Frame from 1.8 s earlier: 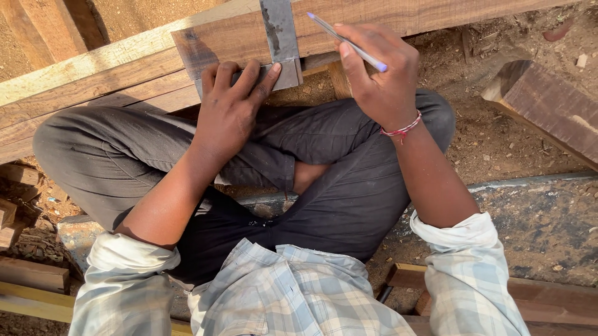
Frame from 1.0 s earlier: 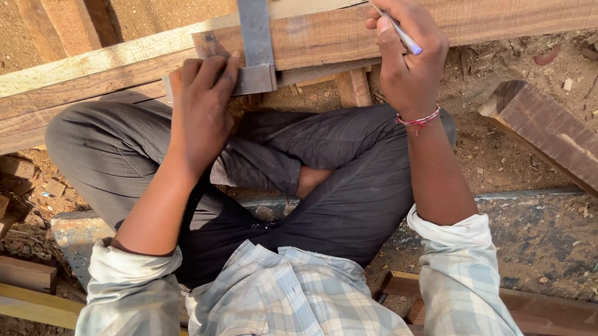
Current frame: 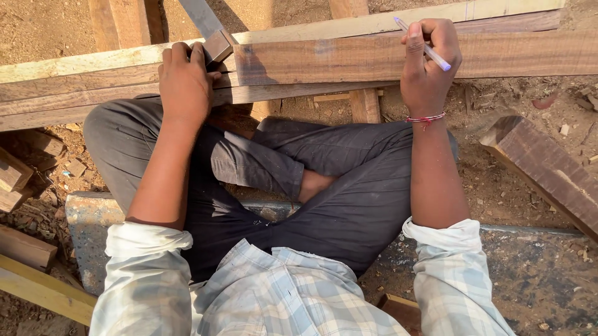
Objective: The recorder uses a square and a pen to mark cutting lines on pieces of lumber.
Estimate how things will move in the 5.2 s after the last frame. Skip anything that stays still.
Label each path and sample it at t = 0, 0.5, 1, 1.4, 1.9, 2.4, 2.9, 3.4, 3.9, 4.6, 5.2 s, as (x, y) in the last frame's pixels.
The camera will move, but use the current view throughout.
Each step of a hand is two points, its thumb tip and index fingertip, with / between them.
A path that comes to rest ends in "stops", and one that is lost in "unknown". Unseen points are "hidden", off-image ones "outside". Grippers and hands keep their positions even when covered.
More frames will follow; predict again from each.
metal try square: (212, 33) (206, 34) (211, 37) (211, 37) (211, 37) (211, 37) (211, 37) (211, 37) (215, 63) (220, 47) (227, 36)
white and blue pen: (423, 46) (525, 61) (553, 77) (574, 116) (544, 136) outside outside (103, 171) (286, 46) (273, 61) (270, 29)
reddish-brown plank: (467, 54) (494, 70) (512, 66) (498, 107) (414, 262) outside outside outside outside stops
pale straight plank: (245, 37) (245, 37) (245, 37) (245, 37) (245, 37) (245, 37) (245, 37) (245, 37) (245, 37) (274, 55) (269, 20)
left hand: (217, 75)/(199, 50) (254, 117)/(256, 49) (273, 118)/(268, 70) (277, 126)/(276, 102) (184, 197)/(145, 185) (161, 231)/(144, 230) (84, 241)/(111, 246) (17, 243)/(20, 240) (230, 142)/(201, 118) (206, 105)/(192, 101) (201, 106)/(184, 99)
right hand: (416, 26)/(414, 36) (522, 46)/(524, 21) (564, 61)/(572, 81) outside/(597, 70) outside/(547, 45) unknown

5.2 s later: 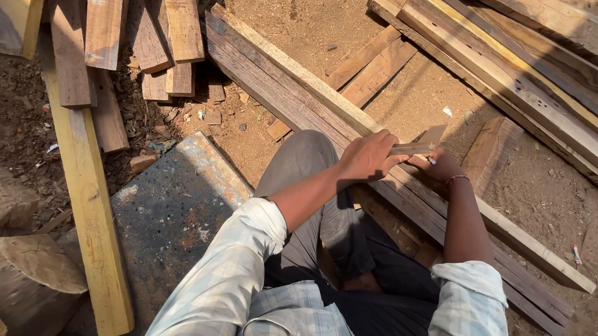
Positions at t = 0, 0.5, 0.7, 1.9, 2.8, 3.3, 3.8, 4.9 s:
metal try square: (425, 143) (437, 139) (438, 130) (453, 132) (493, 167) (511, 178) (518, 200) (489, 225)
white and blue pen: (431, 160) (434, 156) (434, 161) (472, 205) (428, 170) (551, 261) outside outside
pale straight plank: (397, 145) (397, 124) (442, 179) stops
wavy-grained plank with rough edge: (397, 173) (397, 173) (406, 173) (437, 187) (412, 137) (474, 170) (458, 158) (469, 156)
left hand: (404, 162)/(390, 146) (409, 160)/(397, 140) (411, 159)/(399, 136) (420, 163)/(411, 137) (432, 176)/(426, 153) (446, 179)/(438, 158) (443, 190)/(451, 172) (414, 236)/(420, 213)
right hand: (410, 161)/(416, 160) (424, 151)/(434, 150) (416, 157)/(422, 153) (436, 213)/(454, 190) (410, 174)/(432, 159) (512, 238)/(557, 237) (536, 329)/(574, 315) outside

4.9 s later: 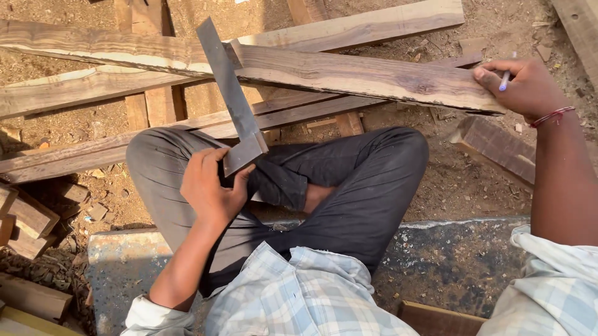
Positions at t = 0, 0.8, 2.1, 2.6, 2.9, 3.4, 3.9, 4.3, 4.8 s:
metal try square: (239, 117) (319, 191) (302, 187) (302, 187) (302, 187) (302, 187) (302, 187) (302, 187) (300, 178)
white and blue pen: (506, 77) (520, 59) outside (487, 188) (485, 126) (488, 124) (475, 138) (476, 107) (484, 116)
wavy-grained plank with rough edge: (238, 62) (253, 58) (298, 149) (242, 111) (213, 91) (173, 63) (239, 104) (200, 72) (207, 78)
left hand: (249, 166)/(225, 151) (273, 225)/(280, 213) (211, 114)/(204, 93) unknown
right hand: (475, 76)/(479, 74) (498, 56)/(507, 68) (555, 264)/outside (433, 171)/(486, 154) (420, 129)/(496, 89) (467, 130)/(475, 106) (449, 166)/(451, 122) (454, 139)/(454, 95) (450, 158)/(458, 99)

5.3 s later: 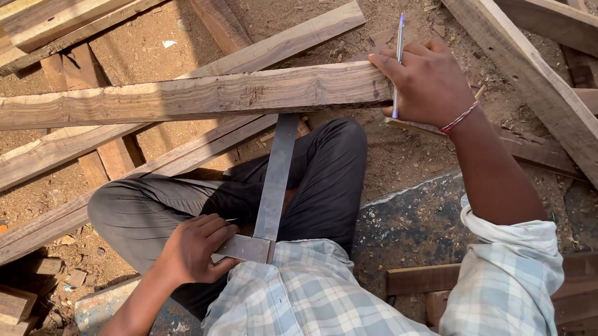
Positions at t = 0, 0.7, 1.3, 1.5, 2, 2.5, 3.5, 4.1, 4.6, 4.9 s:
metal try square: (270, 210) (256, 185) (241, 117) (253, 108) (244, 107) (244, 107) (312, 86) (314, 88) stops
white and blue pen: (398, 65) (385, 79) (388, 95) (394, 96) (418, 102) (396, 102) hidden (368, 86) stops
wavy-grained plank with rough edge: (154, 101) (170, 102) (183, 117) (191, 129) (234, 149) (225, 151) hidden (208, 140) stops
left hand: (238, 259)/(234, 229) (244, 257)/(230, 225) (245, 180)/(224, 163) (254, 168)/(235, 149) (244, 153)/(227, 140) (243, 155)/(228, 138) (286, 121)/(305, 103) (290, 129)/(309, 109) stops
right hand: (381, 113)/(374, 58) (384, 106)/(365, 85) (387, 121)/(368, 96) (391, 122)/(372, 98) (408, 131)/(384, 101) (386, 122)/(378, 90) unknown

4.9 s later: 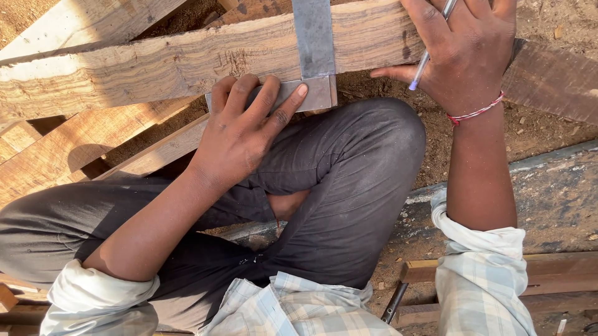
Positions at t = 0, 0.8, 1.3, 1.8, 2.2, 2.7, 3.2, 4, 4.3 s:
metal try square: (316, 52) (313, 54) (309, 56) (309, 67) (312, 66) (313, 68) (317, 61) (315, 54) (317, 54)
white and blue pen: (435, 35) (432, 38) (419, 82) (374, 46) (374, 69) (369, 61) (440, 44) (449, 37) (450, 38)
left hand: (269, 115)/(304, 88) (268, 117)/(303, 89) (268, 123)/(298, 89) (270, 135)/(297, 101) (271, 131)/(299, 99) (272, 129)/(301, 99) (271, 121)/(305, 95) (269, 115)/(304, 86) (270, 114)/(306, 84)
right hand: (389, 80)/(415, 0) (389, 83)/(415, 2) (393, 48)/(388, 27) (343, 39)/(341, 34) (345, 66)/(345, 55) (346, 53)/(343, 39) (417, 24)/(409, 11) (417, 12)/(415, 24) (416, 9)/(415, 20)

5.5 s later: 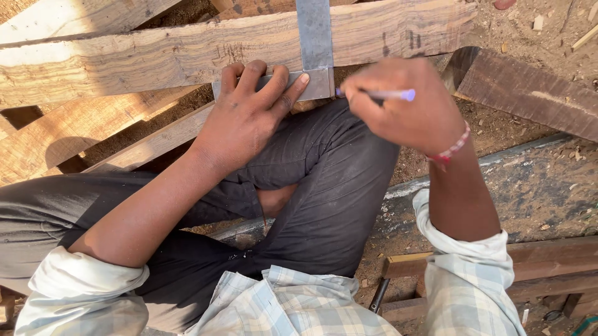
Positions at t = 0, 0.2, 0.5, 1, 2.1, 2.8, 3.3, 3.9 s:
metal try square: (316, 47) (308, 50) (86, 43) outside outside (190, 68) (186, 70) (194, 70)
white and blue pen: (377, 94) (446, 82) (299, 55) (81, 39) outside (368, 14) (295, 20) (277, 26)
wavy-grained plank with rough edge: (154, 59) (154, 59) (154, 59) (81, 58) outside (444, 8) (405, 27) (393, 17)
left hand: (277, 109)/(304, 74) (262, 108)/(294, 74) (109, 68)/(86, 31) outside outside (181, 139)/(167, 93) (176, 136)/(192, 104) (185, 138)/(199, 104)
right hand: (357, 77)/(354, 76) (403, 72)/(391, 58) (258, 78)/(271, 21) (92, 104)/(49, 12) (348, 61)/outside (351, 64)/outside (248, 29)/outside (245, 32)/(266, 7)

